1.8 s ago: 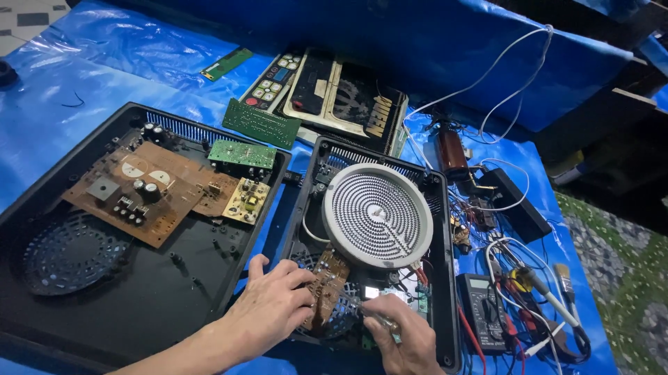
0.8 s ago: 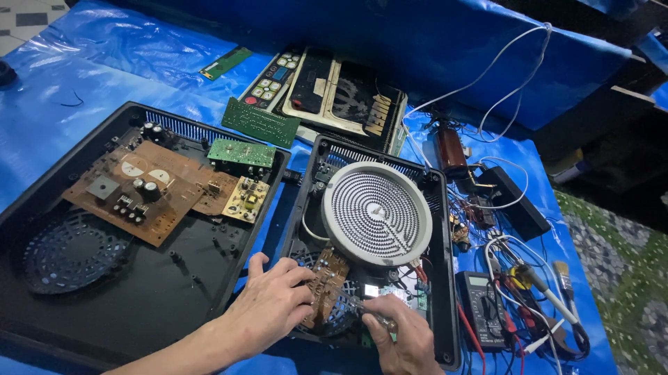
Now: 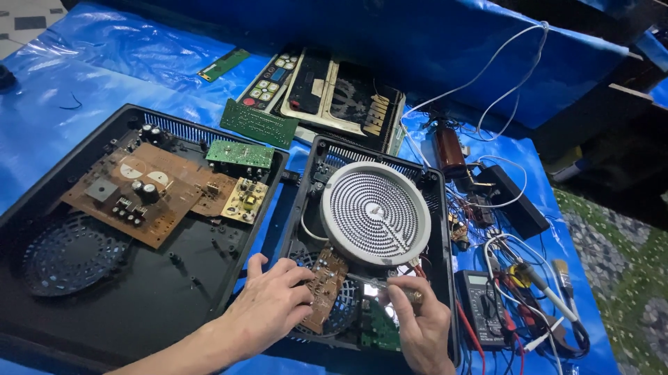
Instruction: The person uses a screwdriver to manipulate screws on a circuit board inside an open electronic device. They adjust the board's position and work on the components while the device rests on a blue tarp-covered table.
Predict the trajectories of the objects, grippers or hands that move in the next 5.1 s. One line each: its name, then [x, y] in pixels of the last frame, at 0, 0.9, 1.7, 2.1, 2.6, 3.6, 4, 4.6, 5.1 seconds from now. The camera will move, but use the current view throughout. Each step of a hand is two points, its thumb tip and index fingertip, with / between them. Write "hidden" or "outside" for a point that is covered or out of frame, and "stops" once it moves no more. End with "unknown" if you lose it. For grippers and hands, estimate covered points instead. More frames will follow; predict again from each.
right hand: [394, 290]/[389, 282] [397, 284]/[389, 280] [395, 288]/[388, 280] [382, 292]/[377, 281] [382, 294]/[376, 283] [391, 290]/[384, 276] [386, 291]/[381, 280] [378, 298]/[373, 287] [380, 299]/[378, 286]

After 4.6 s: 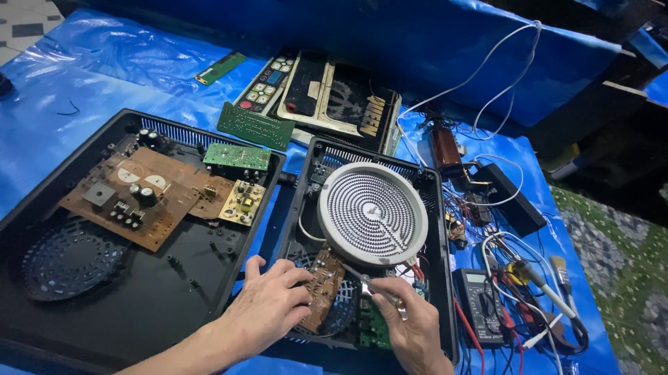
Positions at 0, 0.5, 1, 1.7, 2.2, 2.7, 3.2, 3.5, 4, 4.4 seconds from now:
left hand: [307, 308]/[305, 307] [306, 309]/[304, 308] [307, 309]/[305, 307] [307, 308]/[305, 307] [309, 309]/[304, 305] [315, 261]/[312, 255] [318, 262]/[317, 263] stops
right hand: [375, 297]/[370, 286] [377, 297]/[375, 285] [371, 301]/[369, 289] [371, 304]/[369, 290] [379, 302]/[375, 291] [393, 280]/[382, 273] stops

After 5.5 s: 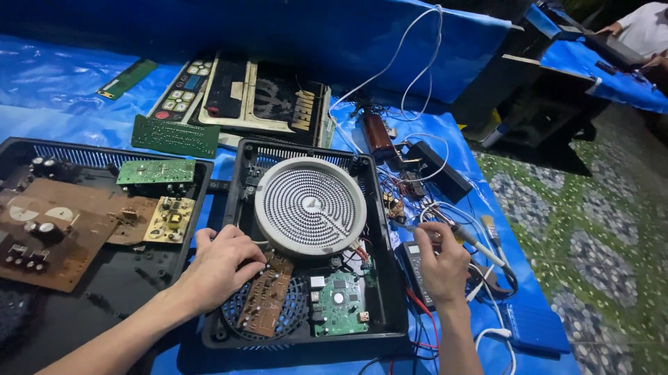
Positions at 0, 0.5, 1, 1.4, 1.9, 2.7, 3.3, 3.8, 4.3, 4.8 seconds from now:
clear-handled screwdriver: [430, 233] [368, 271] [300, 266] [296, 262] [303, 259] [307, 251] stops
left hand: [264, 268]/[261, 268] [253, 253]/[250, 255] [251, 265]/[244, 260] [255, 283]/[249, 277] [256, 277]/[250, 265] [251, 248]/[251, 245] [249, 247]/[250, 249] [245, 242]/[243, 252] [251, 242]/[253, 251] [252, 242]/[258, 240]
right hand: [418, 231]/[418, 228] [381, 266]/[375, 263] [298, 272]/[296, 265] [291, 261]/[295, 261] [306, 260]/[303, 257] [313, 252]/[309, 247] stops

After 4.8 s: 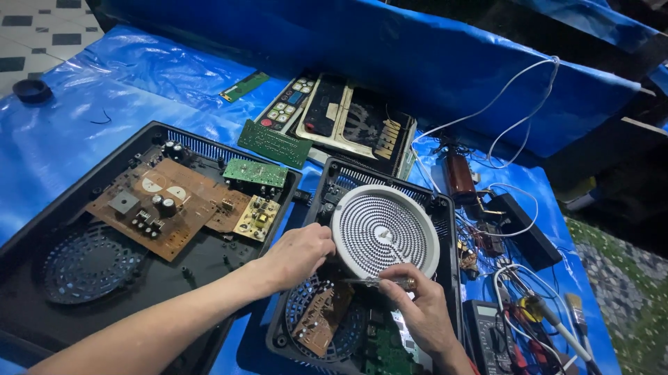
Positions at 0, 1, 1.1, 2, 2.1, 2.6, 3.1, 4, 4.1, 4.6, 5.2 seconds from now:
left hand: [321, 256]/[327, 255] [306, 246]/[305, 260] [308, 242]/[305, 258] [310, 246]/[310, 256] [311, 247]/[310, 256] [316, 248]/[310, 255] stops

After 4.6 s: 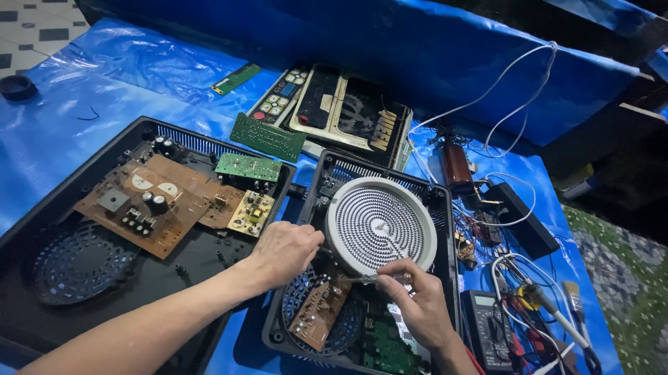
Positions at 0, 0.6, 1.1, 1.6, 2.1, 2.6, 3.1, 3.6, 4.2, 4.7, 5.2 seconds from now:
left hand: [315, 242]/[305, 250] [314, 244]/[306, 249] [315, 243]/[307, 249] [318, 257]/[319, 246] [313, 293]/[317, 272] [317, 288]/[315, 272] stops

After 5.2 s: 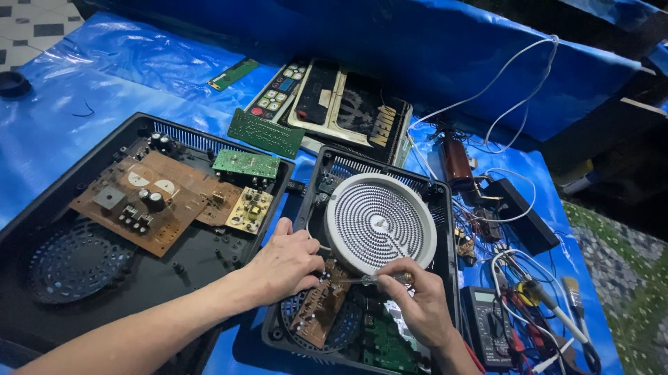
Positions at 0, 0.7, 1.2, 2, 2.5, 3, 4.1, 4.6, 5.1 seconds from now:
right hand: [382, 279]/[378, 275] [379, 281]/[376, 277] [389, 276]/[384, 276] [380, 286]/[379, 290] [375, 289]/[373, 289] [379, 285]/[376, 284] [381, 285]/[376, 279] [378, 286]/[375, 282] [367, 300]/[368, 298]

